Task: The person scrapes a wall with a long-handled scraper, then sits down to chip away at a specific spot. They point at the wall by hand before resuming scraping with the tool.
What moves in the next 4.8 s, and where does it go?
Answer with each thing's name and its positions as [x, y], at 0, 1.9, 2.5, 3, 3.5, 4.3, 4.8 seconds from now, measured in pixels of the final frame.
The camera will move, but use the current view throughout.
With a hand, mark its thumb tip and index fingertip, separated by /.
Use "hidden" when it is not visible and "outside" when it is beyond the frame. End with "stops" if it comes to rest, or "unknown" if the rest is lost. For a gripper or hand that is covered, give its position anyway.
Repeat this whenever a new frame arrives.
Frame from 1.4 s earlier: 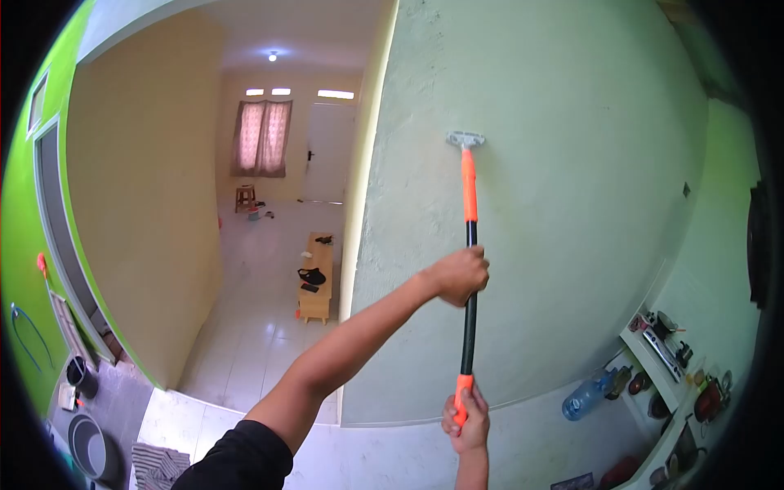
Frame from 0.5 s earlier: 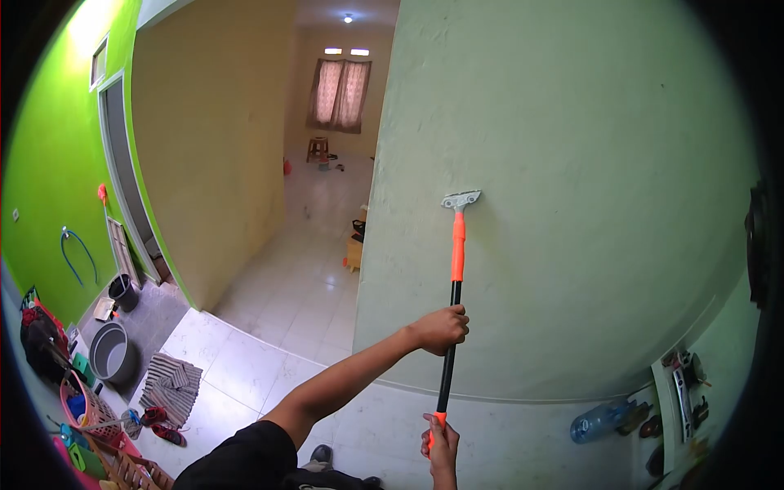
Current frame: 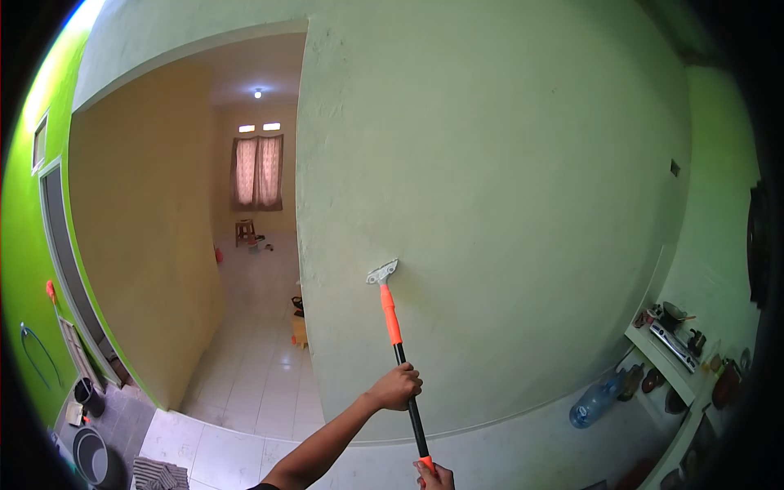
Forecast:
orange and black long-handled scraper: [404, 370] hidden hidden [400, 395] [401, 398] [398, 393] [396, 387]

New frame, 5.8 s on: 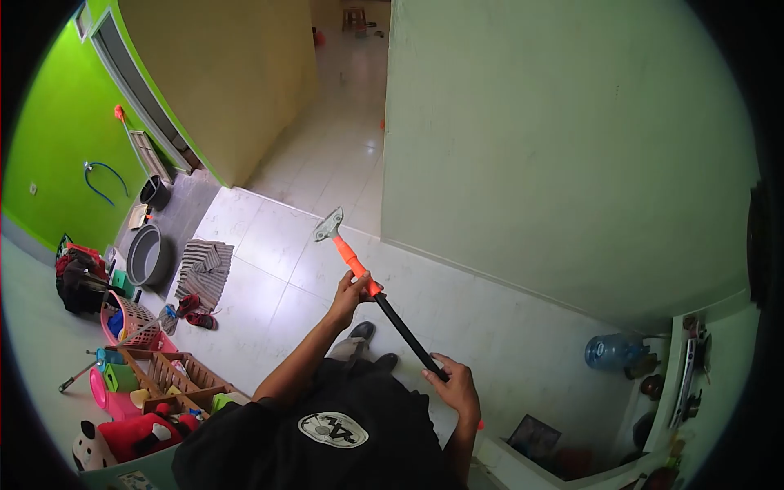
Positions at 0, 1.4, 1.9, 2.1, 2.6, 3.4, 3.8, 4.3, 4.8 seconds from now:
orange and black long-handled scraper: [388, 310] [399, 336] [402, 337] [404, 337] [407, 342] [505, 324] [446, 264] [436, 271] [422, 266]
left hand: [366, 272]/[369, 275] [368, 294]/[368, 299] [376, 294]/[376, 302] [377, 295]/[375, 302] [396, 307]/[394, 309] [334, 264]/[344, 263] [341, 248]/[355, 247] [367, 286]/[375, 280] [372, 286]/[369, 286]
right hand: [425, 373]/[435, 355] [430, 378]/[447, 359] [432, 379]/[449, 362] [431, 377]/[448, 360] [403, 358]/[415, 343] [526, 303]/[531, 303] [475, 259]/[490, 266] [456, 261]/[457, 261] [436, 261]/[435, 256]

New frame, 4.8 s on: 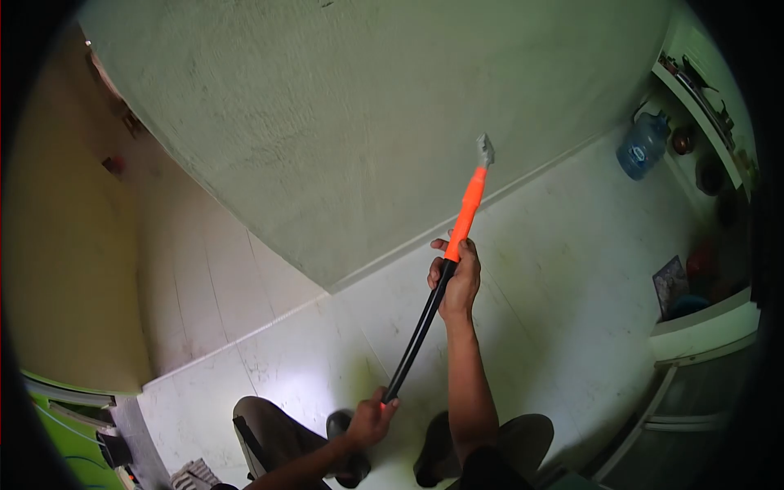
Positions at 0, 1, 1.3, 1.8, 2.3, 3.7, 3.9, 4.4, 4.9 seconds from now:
orange and black long-handled scraper: [445, 277] [414, 276] [417, 273] [418, 272] [419, 270] [419, 308] [416, 311] [404, 313] [409, 304]
left hand: [397, 401]/[389, 401] [385, 388]/[382, 395] [388, 386]/[384, 391] [386, 390]/[383, 394] [385, 390]/[382, 398] [392, 406]/[391, 413] [390, 409]/[387, 415] [376, 411]/[375, 415] [378, 406]/[373, 410]
right hand: [467, 240]/[451, 234] [431, 244]/[439, 225] [431, 242]/[442, 221] [433, 241]/[445, 220] [433, 242]/[446, 219] [434, 245]/[446, 222] [432, 244]/[443, 221] [423, 248]/[437, 225] [428, 243]/[440, 221]

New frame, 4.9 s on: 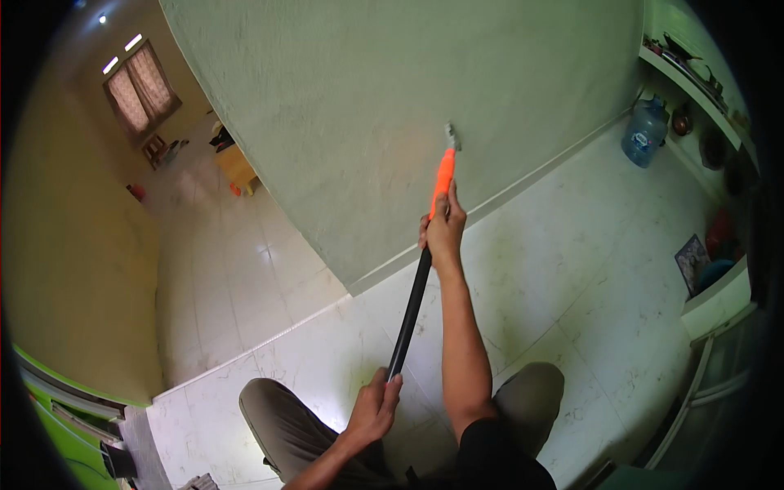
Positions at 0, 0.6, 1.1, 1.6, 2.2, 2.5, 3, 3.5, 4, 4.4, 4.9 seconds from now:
orange and black long-handled scraper: [426, 257] [430, 255] [426, 262] [427, 266] [467, 257] [450, 276] [436, 273] [431, 255] [435, 243] [408, 286] [383, 301]
left hand: [399, 379]/[393, 389] [405, 380]/[403, 391] [406, 384]/[401, 398] [411, 386]/[408, 399] [430, 380]/[424, 390] [416, 395]/[415, 405] [407, 397]/[410, 407] [405, 380]/[403, 395] [402, 367]/[394, 381] [386, 399]/[381, 411] [359, 407]/[353, 416]
right hand: [439, 196]/[448, 180] [441, 197]/[450, 182] [438, 197]/[446, 183] [438, 197]/[449, 182] [483, 190]/[481, 182] [467, 212]/[454, 219] [451, 204]/[457, 192] [444, 186]/[446, 177] [448, 181]/[451, 173] [419, 226]/[425, 215] [395, 244]/[400, 232]

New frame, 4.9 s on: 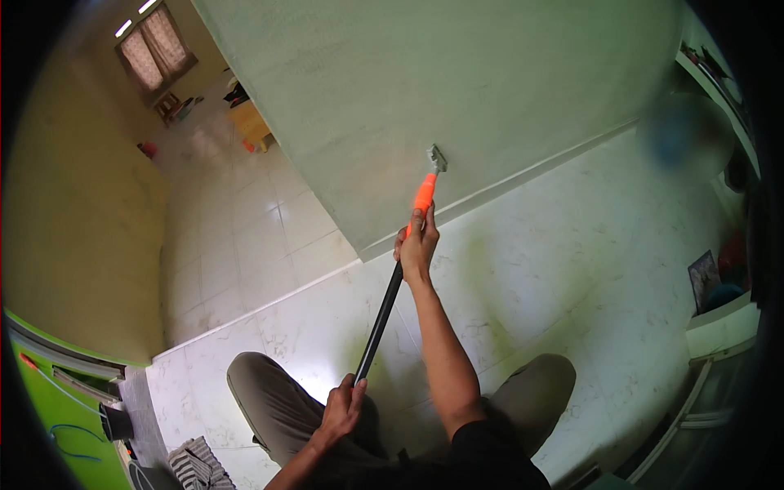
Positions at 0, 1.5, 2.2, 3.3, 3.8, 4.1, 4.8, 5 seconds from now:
orange and black long-handled scraper: [399, 269] [403, 258] [424, 242] [444, 253] [441, 280] [434, 273] stops
left hand: [364, 382]/[356, 390] [385, 352]/[388, 374] [424, 338]/[434, 349] [450, 312]/[451, 320] [454, 320]/[456, 324] [447, 321]/[450, 308] [447, 320]/[453, 301] [445, 320]/[451, 301]
right hand: [419, 208]/[424, 196] [407, 189]/[430, 167] [413, 184]/[433, 155] [437, 198]/[430, 205] [425, 205]/[419, 201] [409, 213]/[408, 199] [416, 212]/[414, 185] [408, 215]/[408, 188]

